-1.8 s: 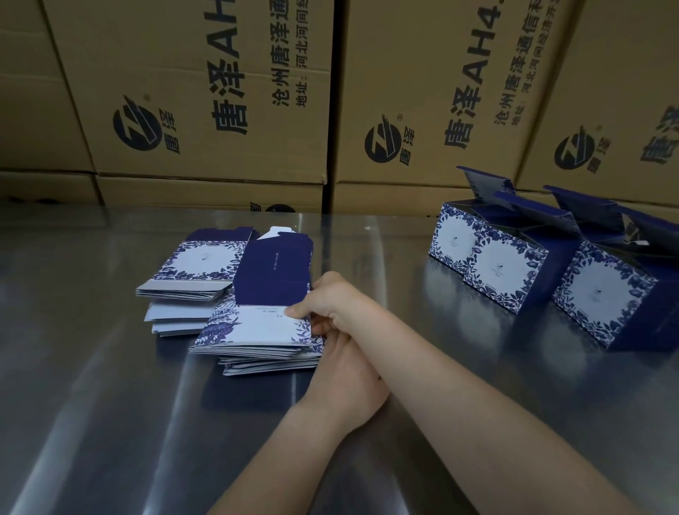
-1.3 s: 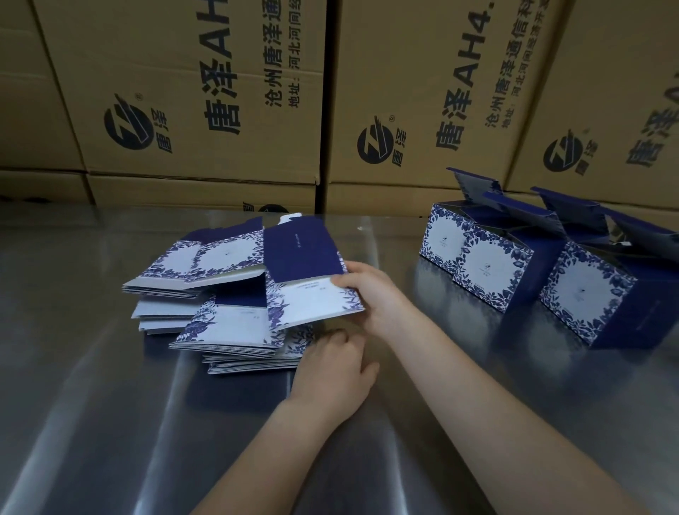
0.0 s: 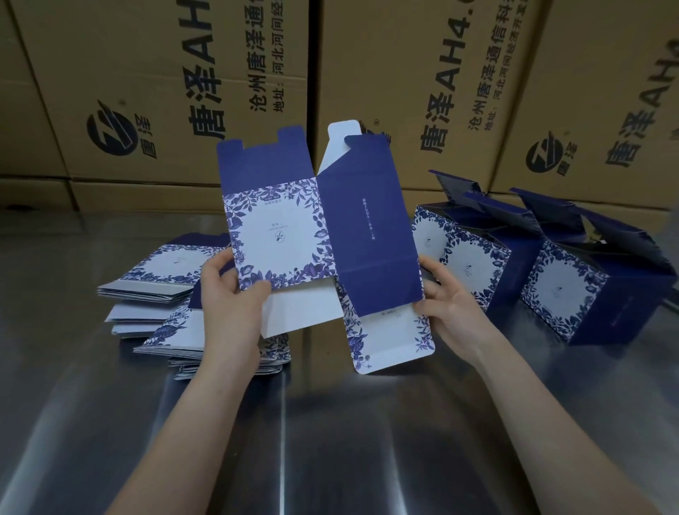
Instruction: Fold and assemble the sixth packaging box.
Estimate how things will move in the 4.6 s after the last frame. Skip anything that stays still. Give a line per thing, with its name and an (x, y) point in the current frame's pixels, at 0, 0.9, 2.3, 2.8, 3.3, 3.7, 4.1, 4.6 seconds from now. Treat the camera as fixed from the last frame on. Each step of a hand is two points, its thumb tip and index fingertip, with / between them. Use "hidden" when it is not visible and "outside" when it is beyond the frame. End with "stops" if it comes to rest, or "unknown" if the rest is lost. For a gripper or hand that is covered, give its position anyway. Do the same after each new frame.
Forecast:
navy and white floral packaging box: (324, 239) (343, 212) (331, 253) (329, 276) (345, 248) (347, 249) (352, 246) (371, 256)
left hand: (267, 282)/(238, 249) (281, 258)/(252, 223) unknown
right hand: (410, 312)/(406, 258) (416, 263)/(431, 237) (362, 283)/(366, 240) (338, 297)/(338, 256) (396, 267)/(405, 229) (410, 257)/(422, 220) (402, 266)/(423, 213) (437, 253)/(445, 203)

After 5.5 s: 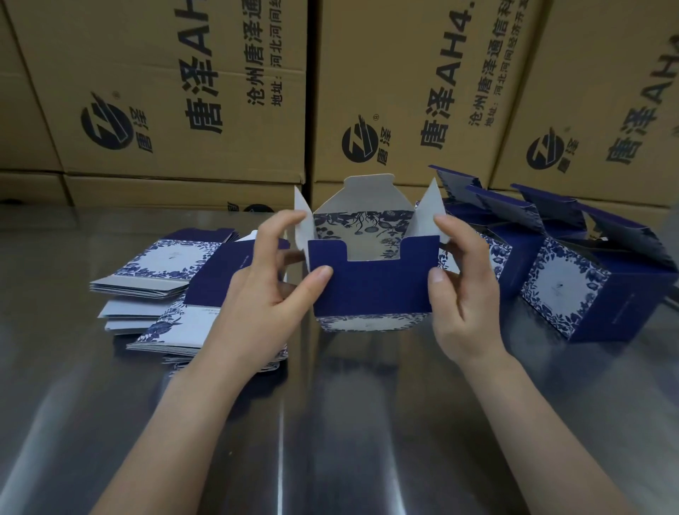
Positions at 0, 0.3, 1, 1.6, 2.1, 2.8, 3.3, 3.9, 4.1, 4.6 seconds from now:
navy and white floral packaging box: (369, 260) (367, 263) (372, 276) (375, 278) (375, 280) (375, 279) (369, 278) (368, 279) (369, 279) (362, 286)
left hand: (328, 270)/(310, 217) (328, 274)/(294, 225) (323, 287)/(321, 232) (355, 287)/(354, 238) (348, 289)/(347, 241) (346, 290)/(343, 247) (338, 288)/(331, 244) (336, 288)/(329, 219) (339, 289)/(330, 217) (336, 278)/(288, 226)
right hand: (436, 262)/(438, 214) (423, 265)/(442, 219) (418, 281)/(400, 222) (417, 265)/(409, 215) (430, 269)/(412, 212) (426, 271)/(417, 219) (425, 254)/(434, 215) (407, 253)/(420, 212) (402, 258)/(425, 212) (394, 262)/(397, 230)

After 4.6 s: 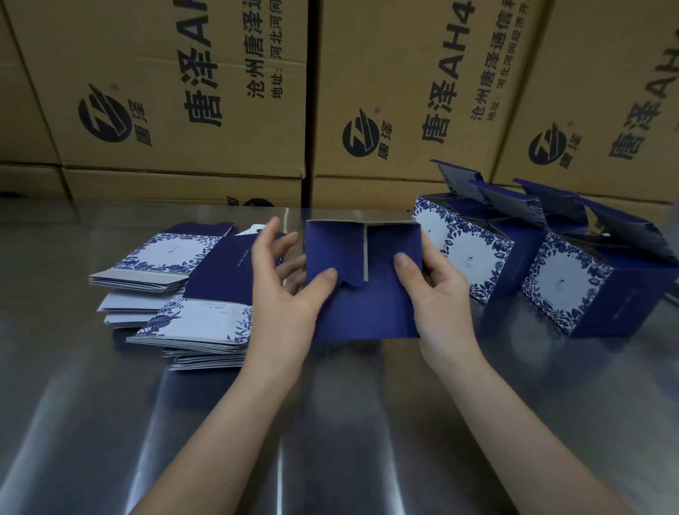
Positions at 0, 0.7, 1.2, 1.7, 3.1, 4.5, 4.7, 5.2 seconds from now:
navy and white floral packaging box: (363, 279) (360, 285) (367, 265) (370, 253) (360, 282) (361, 276) (362, 278) (362, 287)
left hand: (337, 271)/(289, 219) (311, 260)/(303, 233) (318, 264)/(307, 218) (320, 259)/(325, 244) (316, 258)/(307, 226) (354, 287)/(319, 222) (351, 289)/(313, 225) (346, 287)/(309, 226)
right hand: (395, 255)/(399, 223) (413, 252)/(408, 228) (414, 253)/(422, 208) (421, 252)/(413, 263) (409, 250)/(394, 225) (377, 270)/(403, 213) (370, 279)/(398, 220) (366, 283)/(400, 241)

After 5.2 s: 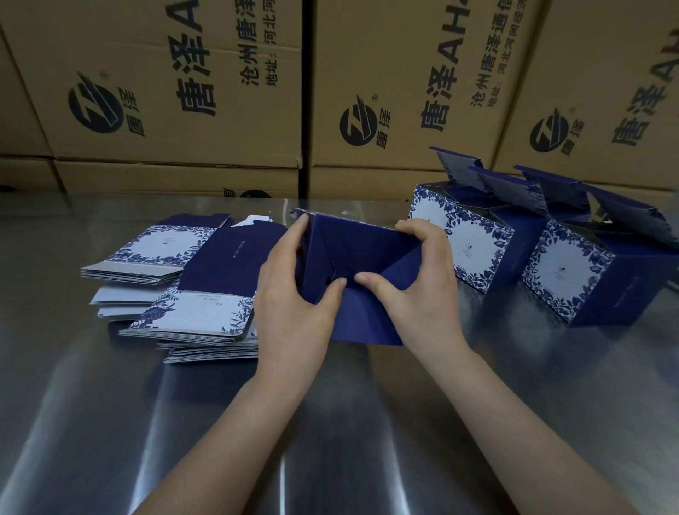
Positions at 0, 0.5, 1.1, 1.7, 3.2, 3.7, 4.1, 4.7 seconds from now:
navy and white floral packaging box: (359, 276) (358, 268) (358, 252) (356, 223) (368, 241) (352, 248) (351, 239) (357, 247)
left hand: (342, 277)/(303, 214) (340, 276)/(300, 214) (336, 266)/(315, 222) (346, 280)/(334, 259) (352, 300)/(321, 243) (303, 259)/(300, 244) (307, 263)/(302, 242) (318, 296)/(302, 244)
right hand: (363, 272)/(397, 229) (362, 271)/(397, 228) (405, 241)/(395, 249) (376, 258)/(402, 218) (413, 238)/(395, 233) (418, 234)/(423, 212) (362, 280)/(329, 258) (321, 301)/(328, 304)

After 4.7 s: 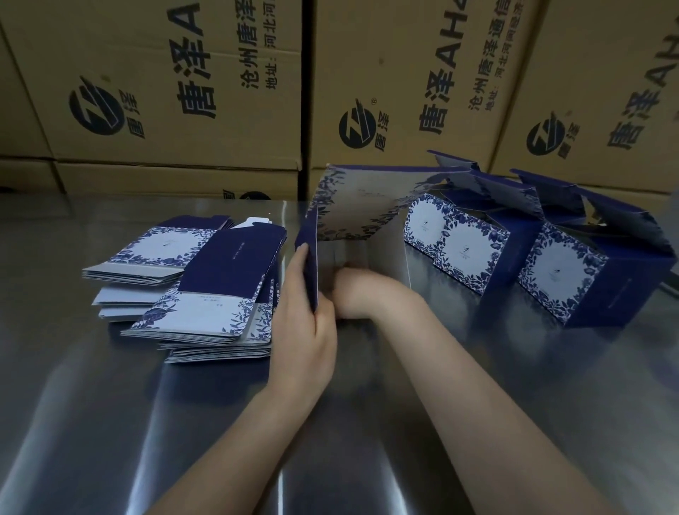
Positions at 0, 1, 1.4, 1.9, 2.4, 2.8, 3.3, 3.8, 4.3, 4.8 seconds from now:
navy and white floral packaging box: (355, 250) (357, 256) (357, 255) (359, 256) (352, 231) (343, 260) (355, 272) (357, 281) (354, 289) (353, 300)
left hand: (317, 297)/(301, 246) (313, 302)/(299, 248) (318, 302)/(303, 244) (317, 298)/(305, 242) (314, 278)/(287, 219) (291, 270)/(286, 208) (314, 241)/(325, 220) (318, 266)/(332, 244) (311, 262)/(287, 227) (303, 251)/(309, 246)
right hand: (320, 303)/(326, 305) (327, 291)/(332, 292) (323, 282)/(328, 300) (314, 311)/(313, 302) (339, 265)/(305, 223) (422, 215)/(426, 187) (386, 235)/(382, 226) (376, 246)/(386, 237) (376, 251)/(381, 238) (381, 253)/(378, 251)

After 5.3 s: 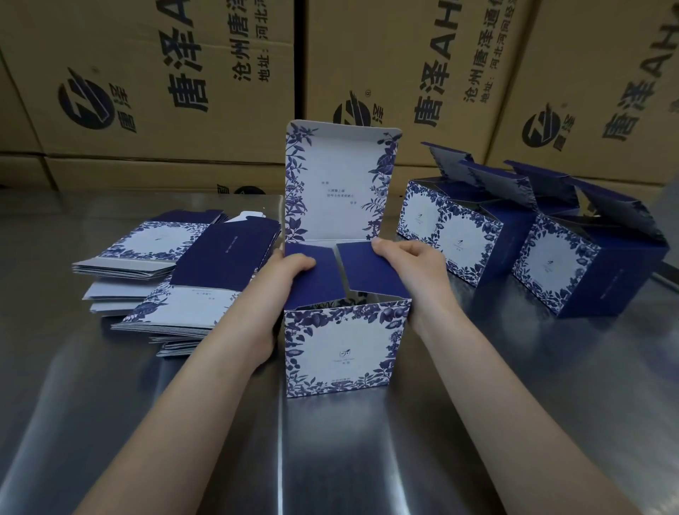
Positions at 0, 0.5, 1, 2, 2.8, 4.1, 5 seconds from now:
navy and white floral packaging box: (344, 292) (343, 277) (339, 276) (336, 273) (335, 271) (336, 287) (331, 289)
left hand: (310, 255)/(310, 250) (310, 247)/(302, 241) (302, 263)/(318, 254) (304, 217)/(309, 231) (291, 238)/(297, 214) (333, 279)/(331, 248) (325, 275)/(329, 266)
right hand: (372, 241)/(379, 252) (381, 250)/(370, 264) (385, 250)/(372, 262) (367, 219)/(369, 244) (375, 232)/(367, 199) (370, 236)/(371, 232) (343, 273)/(340, 258)

